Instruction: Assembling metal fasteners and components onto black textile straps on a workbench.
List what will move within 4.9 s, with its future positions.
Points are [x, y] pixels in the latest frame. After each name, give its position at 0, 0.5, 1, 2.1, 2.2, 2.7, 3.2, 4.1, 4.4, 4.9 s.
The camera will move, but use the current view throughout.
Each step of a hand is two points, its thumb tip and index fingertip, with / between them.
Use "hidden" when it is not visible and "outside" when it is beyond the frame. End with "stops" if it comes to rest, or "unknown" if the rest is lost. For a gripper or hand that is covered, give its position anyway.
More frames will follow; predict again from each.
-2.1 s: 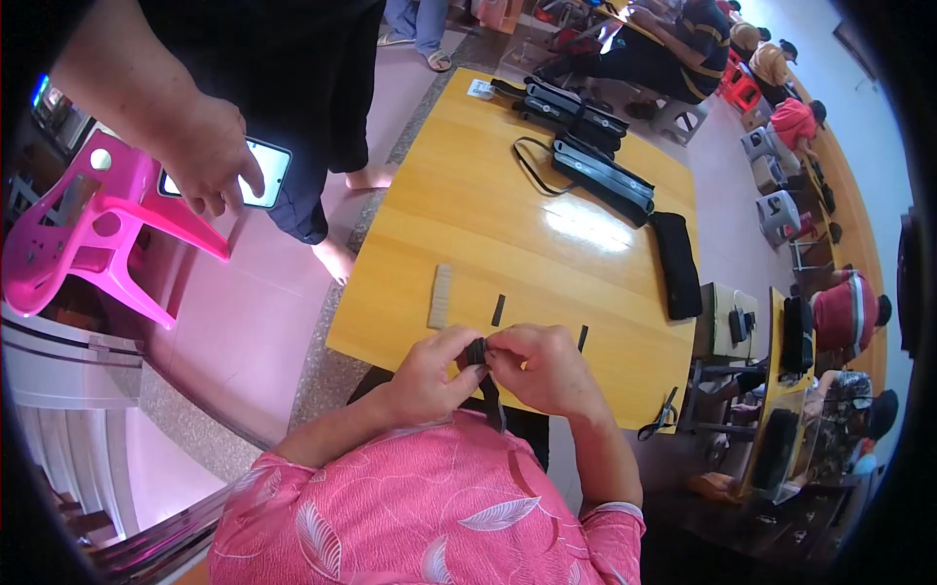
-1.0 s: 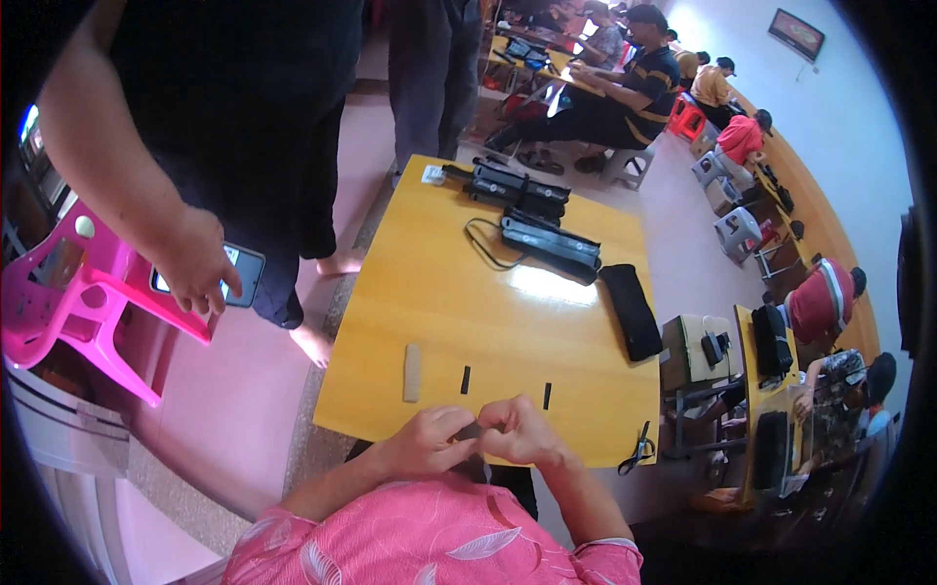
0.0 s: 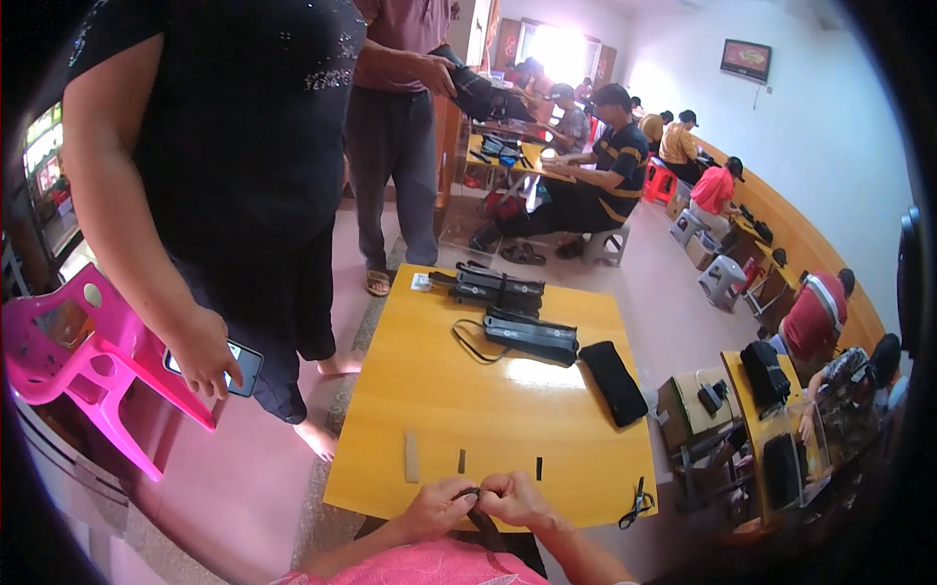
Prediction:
stack of black straps with logo: [480, 516] [469, 504] [469, 509] [464, 499] [463, 496] [406, 449] [384, 473] [394, 484] [417, 476] [484, 429]
black strap with ring end: hidden hidden hidden hidden hidden [564, 444] [514, 358] [506, 372] stops
left hand: [474, 501]/[477, 494] [443, 479]/[454, 472] [452, 490]/[456, 486] [472, 499]/[471, 488] [477, 500]/[477, 488] [345, 433]/[356, 426] [340, 450]/[349, 450] [365, 460]/[371, 460] [392, 450]/[400, 450] [524, 398]/[512, 389]
right hand: [482, 499]/[482, 506] [483, 508]/[479, 511] [665, 411]/[660, 414] [474, 484]/[486, 491] [477, 483]/[492, 491] [635, 422]/[632, 439] [560, 354]/[554, 367] [567, 364]/[572, 380] [553, 260]/[549, 263] [505, 352]/[502, 351]

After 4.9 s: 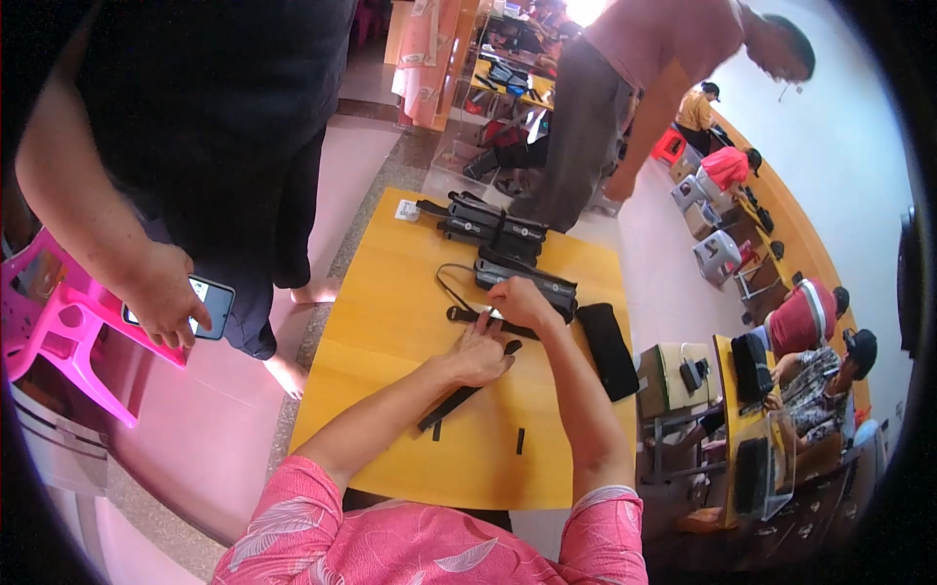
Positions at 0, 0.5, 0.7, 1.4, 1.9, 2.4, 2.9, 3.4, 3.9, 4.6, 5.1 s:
stack of black straps with logo: [466, 389] [460, 392] [460, 385] [433, 383] [412, 472] [417, 476] [426, 480] [452, 485] [449, 489] stops
left hand: [513, 360]/[501, 346] [503, 368]/[492, 355] [504, 365]/[496, 353] [437, 324]/[439, 338] [383, 445]/[391, 436] [406, 472]/[411, 455] [418, 465]/[417, 452] [452, 472]/[455, 451] [454, 477]/[452, 459] [447, 488]/[441, 473] [444, 493]/[447, 479]
right hand: [497, 303]/[494, 301] [475, 294]/[478, 291] [472, 290]/[477, 289] [509, 445]/[499, 437] outside [613, 575]/[608, 559] [440, 489]/[441, 474] [465, 462]/[466, 453] [457, 466]/[457, 456] [456, 475]/[452, 466] [469, 482]/[460, 474]

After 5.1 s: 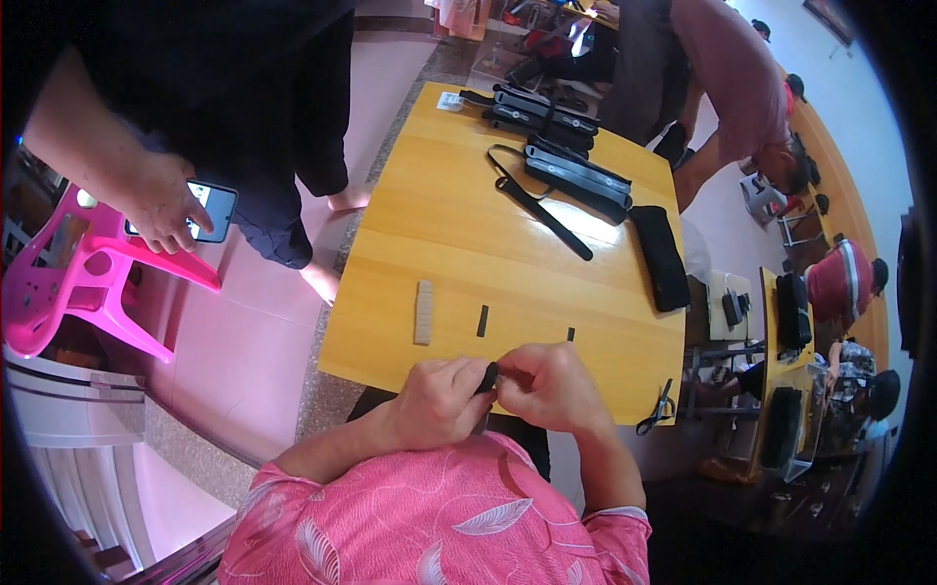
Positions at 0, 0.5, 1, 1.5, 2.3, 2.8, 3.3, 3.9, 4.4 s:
stack of black straps with logo: [485, 398] [491, 402] [490, 396] [487, 395] [467, 363] [477, 383] [479, 390] stops
left hand: [482, 395]/[487, 377] [491, 387]/[494, 372] [488, 378]/[492, 367] [482, 367]/[487, 364] [406, 305]/[423, 306] [470, 370]/[473, 347] [475, 374]/[481, 359] [474, 371]/[483, 359] [472, 379]/[482, 356]
right hand: [511, 382]/[502, 372] [506, 382]/[509, 386] [509, 374]/[507, 386] [488, 367]/[493, 382] [509, 355]/[512, 357] [486, 365]/[488, 363] [499, 374]/[495, 365] [500, 374]/[498, 362] [494, 379]/[499, 375]

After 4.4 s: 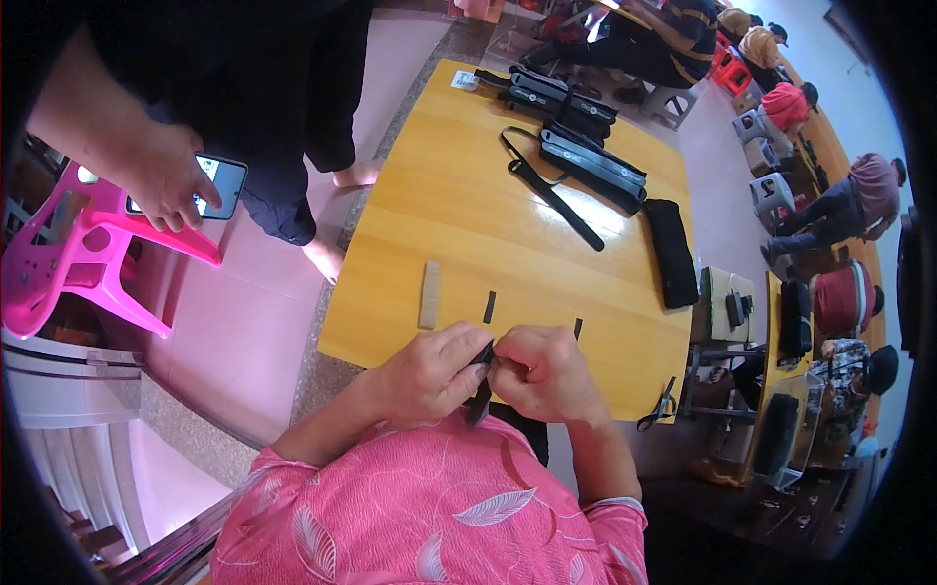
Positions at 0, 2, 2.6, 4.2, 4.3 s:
stack of black straps with logo: [482, 385] [470, 331] [451, 349] stops
black strap with ring end and logo: hidden [650, 354] [643, 359] [494, 361] [494, 361]
left hand: [480, 368]/[492, 345] [376, 304]/[381, 295] [394, 330]/[386, 306] [502, 339]/[511, 318] [503, 340]/[511, 318]
right hand: [503, 369]/[508, 365] [728, 357]/[715, 368] [698, 346]/[692, 360] [525, 331]/[525, 339] [526, 333]/[527, 341]

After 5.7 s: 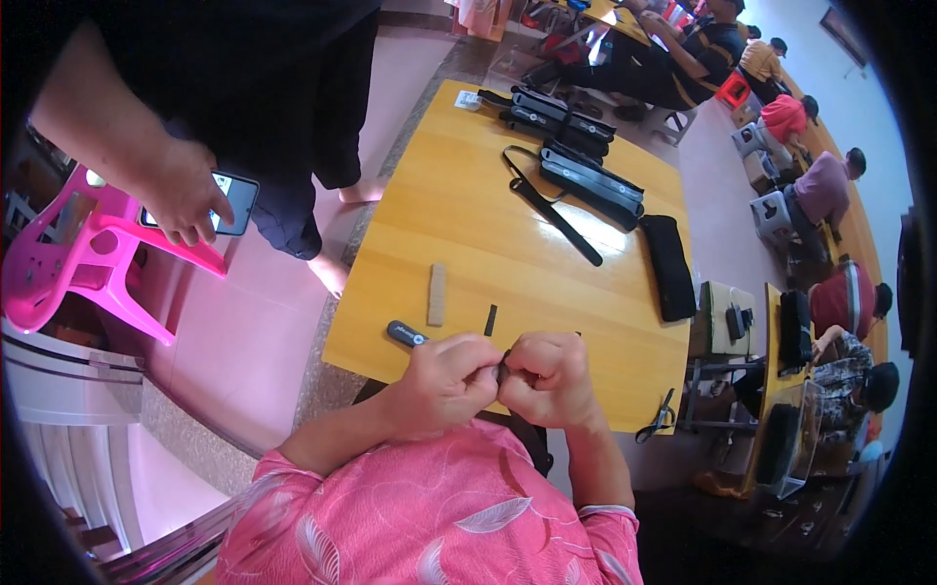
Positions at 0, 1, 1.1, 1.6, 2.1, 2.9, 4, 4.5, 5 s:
black strap with ring end and logo: [502, 370] [488, 370] [488, 370] [489, 380] [465, 345] [453, 334] [470, 336] [715, 315] [561, 373]
black strap with ring end and logo: hidden hidden hidden hidden hidden [799, 185] [553, 256] stops
left hand: [489, 370]/[497, 359] [484, 367]/[487, 357] [482, 372]/[485, 357] [480, 365]/[482, 373] [446, 347]/[456, 345] [385, 352]/[384, 360] [436, 363]/[430, 359] [455, 387]/[464, 372] [486, 322]/[499, 322]
right hand: [509, 377]/[519, 376] [498, 375]/[498, 376] [497, 373]/[498, 374] [505, 380]/[504, 382] [480, 360]/[490, 359] [809, 194]/[802, 190] [554, 318]/[563, 310] [735, 315]/[754, 300] [592, 391]/[588, 378]

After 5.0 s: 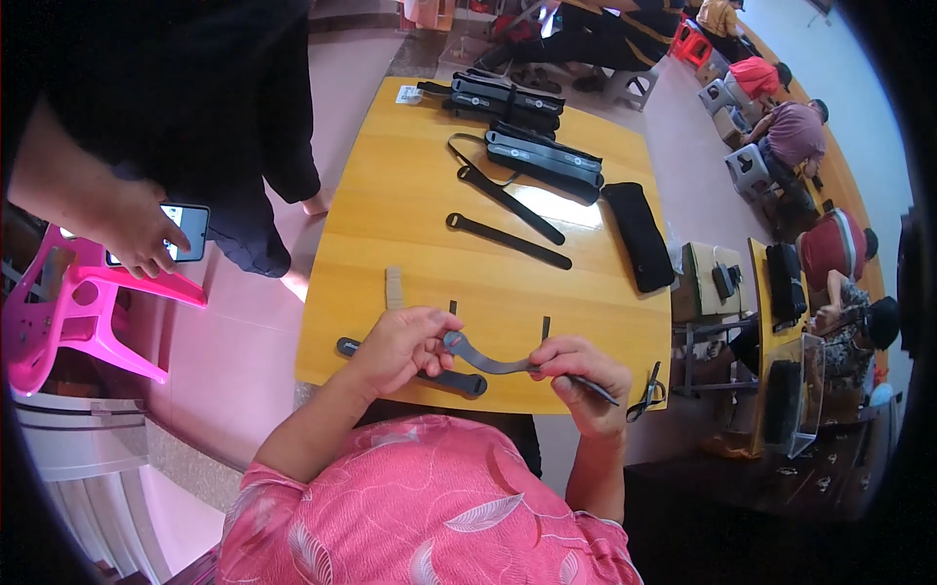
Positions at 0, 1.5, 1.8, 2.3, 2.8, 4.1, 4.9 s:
black strap with ring end and logo: [524, 366] [502, 311] [501, 312] [502, 313] [506, 311] stops
black strap with ring end and logo: [509, 241] [509, 241] [509, 241] [509, 241] [509, 241] [513, 334] [508, 315]
left hand: [442, 321]/[457, 318] [447, 298]/[441, 294] [446, 297]/[441, 292] [440, 308]/[453, 298] [432, 292]/[446, 274] [447, 328]/[447, 321] [443, 306]/[441, 304]
right hand: [556, 382]/[550, 369] [568, 316]/[570, 316] [566, 317]/[570, 318] [562, 318]/[574, 318] [569, 319]/[583, 315] [571, 334]/[563, 329] [576, 324]/[575, 325]

